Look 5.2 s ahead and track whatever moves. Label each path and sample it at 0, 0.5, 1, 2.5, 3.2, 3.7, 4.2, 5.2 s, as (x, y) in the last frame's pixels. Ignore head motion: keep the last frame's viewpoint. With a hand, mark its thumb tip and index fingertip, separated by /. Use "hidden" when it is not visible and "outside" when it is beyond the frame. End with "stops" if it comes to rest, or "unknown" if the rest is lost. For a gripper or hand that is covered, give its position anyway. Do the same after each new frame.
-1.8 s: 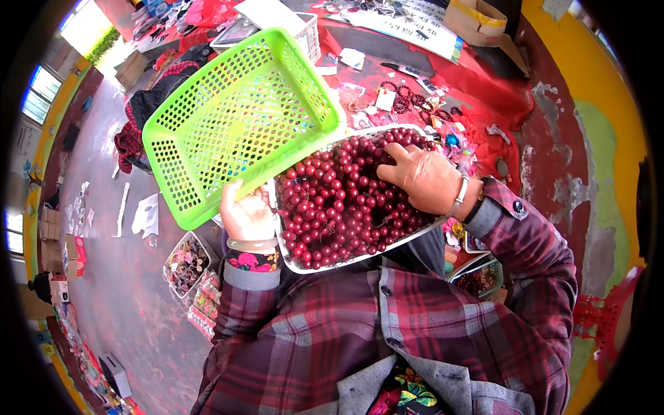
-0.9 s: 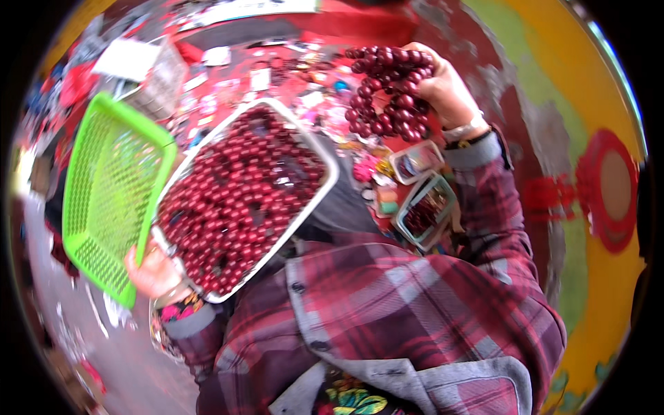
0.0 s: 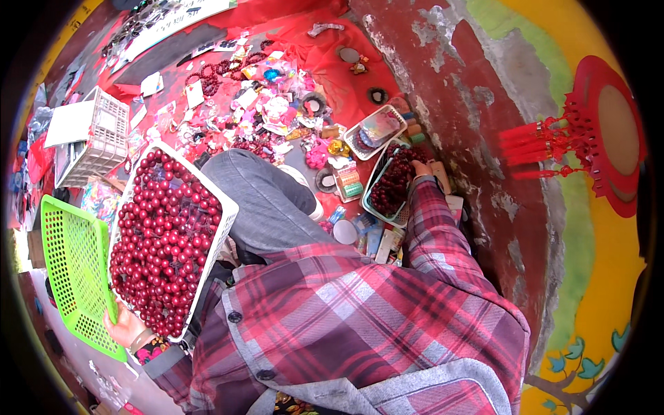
white plastic basket: (168, 241) (169, 241) (185, 233) (175, 246) (185, 235) (180, 233) (170, 237) (165, 242)
bunch of red bead bracelets: (396, 178) (392, 183) (375, 197) hidden hidden hidden hidden hidden
bunch of red bead bracelets: hidden hidden hidden (171, 254) (174, 98) (407, 153) (408, 177) (400, 178)
right hand: (412, 159)/(419, 158) (410, 167)/(421, 166) (350, 79)/(363, 52) (173, 273)/(161, 277) (124, 149)/(100, 118) (410, 142)/(409, 129) (422, 172)/(424, 167) (409, 176)/(431, 177)

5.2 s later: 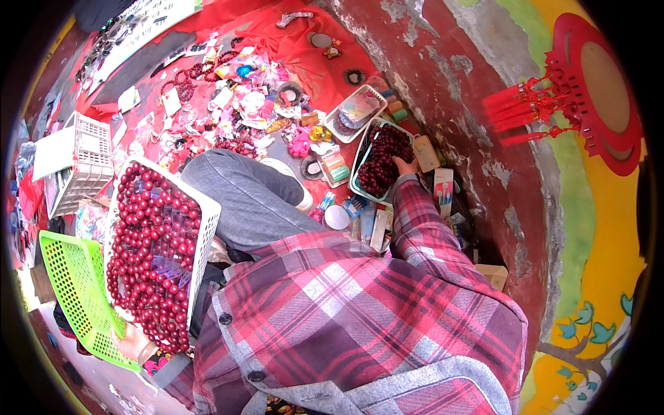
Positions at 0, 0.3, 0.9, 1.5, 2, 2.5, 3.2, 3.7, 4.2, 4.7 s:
green plastic basket: (83, 297) (84, 297) (85, 297) (83, 299) (91, 291) stops
white plastic basket: (160, 253) (160, 252) (163, 248) (164, 248) (178, 240) (171, 248) (170, 248) (173, 245) (170, 248) (168, 249)
bunch of red bead bracelets: hidden hidden hidden hidden hidden (138, 218) (143, 216) (137, 213) (167, 260) (158, 276)
left hand: (111, 324)/(111, 312) (111, 322)/(112, 309) (114, 324)/(113, 312) (114, 322)/(114, 308) (118, 316)/(118, 302) stops
right hand: (395, 154)/(418, 153) (408, 150)/(410, 152) (393, 154)/(392, 148) (410, 151)/(412, 152) (187, 179)/(152, 155) (166, 214)/(143, 229) (171, 217)/(154, 222) (142, 197)/(129, 195) (170, 243)/(149, 255) (155, 254)/(129, 284)

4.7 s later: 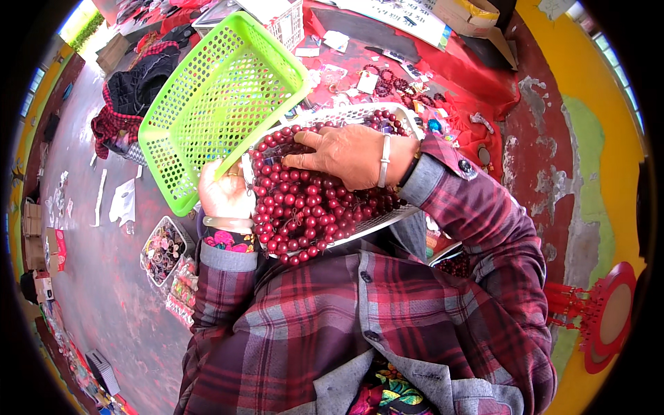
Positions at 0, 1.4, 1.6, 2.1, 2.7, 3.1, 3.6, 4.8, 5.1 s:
green plastic basket: (222, 110) (220, 109) (211, 108) (194, 101) (188, 100) (190, 99) (188, 103) (204, 104) (218, 110)
white plastic basket: (336, 178) (337, 176) (320, 175) (294, 167) (282, 163) (284, 168) (279, 181) (313, 181) (334, 177)
bunch of red bead bracelets: (324, 187) (455, 133) (521, 170) (480, 259) (474, 260) (462, 234) (456, 222) (464, 220) (464, 220)
left hand: (215, 158)/(228, 153) (214, 157)/(228, 148) (207, 159)/(227, 151) (189, 154)/(204, 150) (182, 152)/(194, 149) (182, 156)/(197, 154) (178, 163)/(195, 157) (193, 162)/(214, 156) (209, 160)/(225, 154)
right hand: (341, 172)/(287, 159) (442, 130)/(433, 102) (501, 159)/(499, 138) (481, 252)/(482, 246) (475, 259)/(476, 253) (461, 231)/(461, 226) (456, 221)/(458, 221) (478, 203)/(477, 200) (467, 144)/(461, 134)

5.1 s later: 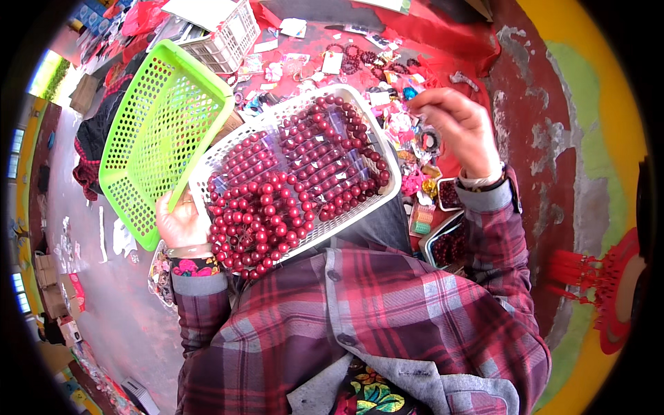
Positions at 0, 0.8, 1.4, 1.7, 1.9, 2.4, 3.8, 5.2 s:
green plastic basket: (164, 141) (170, 140) (170, 139) (169, 138) (170, 140) (168, 141) (170, 138) (148, 138)
white plastic basket: (295, 176) (294, 179) (297, 180) (296, 179) (296, 179) (290, 181) (297, 179) (261, 186)
bunch of red bead bracelets: hidden (360, 138) (365, 167) (339, 220) (304, 225) (277, 224) (395, 100) (454, 195)
left hand: (167, 191)/(181, 180) (175, 185)/(182, 181) (175, 186)/(182, 183) (175, 185)/(183, 182) (174, 184)/(183, 180) (175, 184)/(186, 179) (174, 186)/(194, 173) (154, 199)/(174, 184)
right hand: (426, 114)/(417, 103) (387, 176)/(384, 171) (384, 157)/(366, 148) (329, 206)/(315, 203) (279, 213)/(246, 222) (272, 225)/(252, 229) (390, 112)/(366, 66) (466, 196)/(473, 190)

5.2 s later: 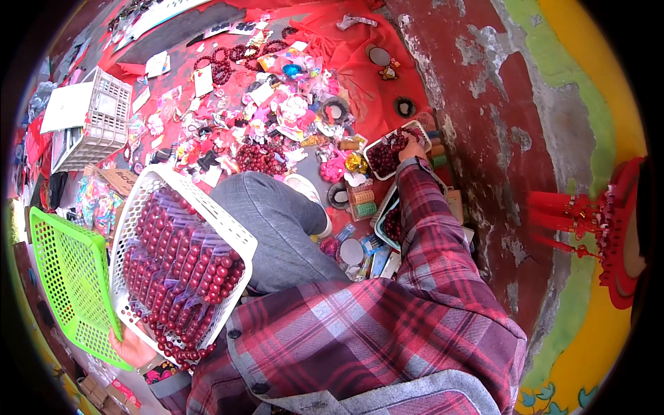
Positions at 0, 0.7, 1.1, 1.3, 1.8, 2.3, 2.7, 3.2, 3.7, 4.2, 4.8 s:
green plastic basket: (79, 285) (80, 286) (86, 285) (86, 284) (88, 290) (88, 290) (88, 291) (90, 294) (88, 292) (82, 296) (70, 303)
white plastic basket: (181, 261) (188, 252) (189, 257) (186, 260) (178, 276) (178, 279) (173, 281) (171, 287) stops
bunch of red bead bracelets: hidden hidden hidden (216, 285) (187, 342) (187, 338) (181, 353) (184, 343) (192, 334) (195, 334) (196, 342)
left hand: (112, 328)/(117, 306) (113, 321)/(121, 301) (116, 315)/(117, 296) (116, 314)/(118, 297) (116, 314)/(117, 301) (116, 313)/(117, 305) (117, 313)/(115, 299) (116, 317)/(112, 298) (117, 319)/(114, 298) (110, 325)/(107, 310) (105, 331)/(96, 312)
right hand: (405, 150)/(410, 139) (404, 142)/(404, 138) (247, 250)/(227, 245) (236, 272)/(215, 267) (191, 340)/(176, 336) (172, 328)/(157, 327) (173, 349)/(167, 350) (166, 334)/(159, 329) (161, 322)/(156, 313) (169, 322)/(167, 314) (174, 333)/(168, 323)

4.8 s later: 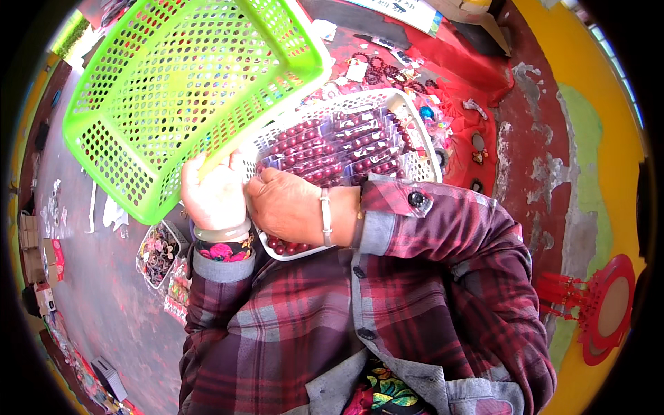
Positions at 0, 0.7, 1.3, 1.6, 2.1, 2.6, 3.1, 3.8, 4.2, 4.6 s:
green plastic basket: (189, 93) (200, 94) (203, 87) (191, 80) (182, 84) (179, 78) (179, 78) (182, 79) (177, 80) (197, 82)
white plastic basket: (342, 170) (338, 171) (336, 172) (320, 170) (295, 167) (291, 161) (291, 161) (298, 162) (295, 162) (328, 171)
bunch of red bead bracelets: (286, 241) (281, 222) (491, 161) (471, 212) (476, 262) (461, 255) (459, 255) (458, 256) (458, 255) hidden
left hand: (196, 154)/(205, 131) (202, 154)/(210, 129) (195, 157)/(206, 133) (188, 155)/(200, 132) (185, 154)/(186, 131) (182, 153)/(183, 125) (183, 153)/(183, 125) (186, 154)/(187, 127) (182, 154)/(187, 128) (192, 156)/(205, 135)
right hand: (271, 218)/(269, 206) (283, 195)/(273, 184) (499, 158)/(500, 147) (479, 207)/(482, 201) (489, 262)/(489, 261) (467, 261)/(468, 265) (457, 264)/(469, 266) (460, 265)/(470, 268) (476, 280)/(476, 279) (502, 191)/(501, 181)

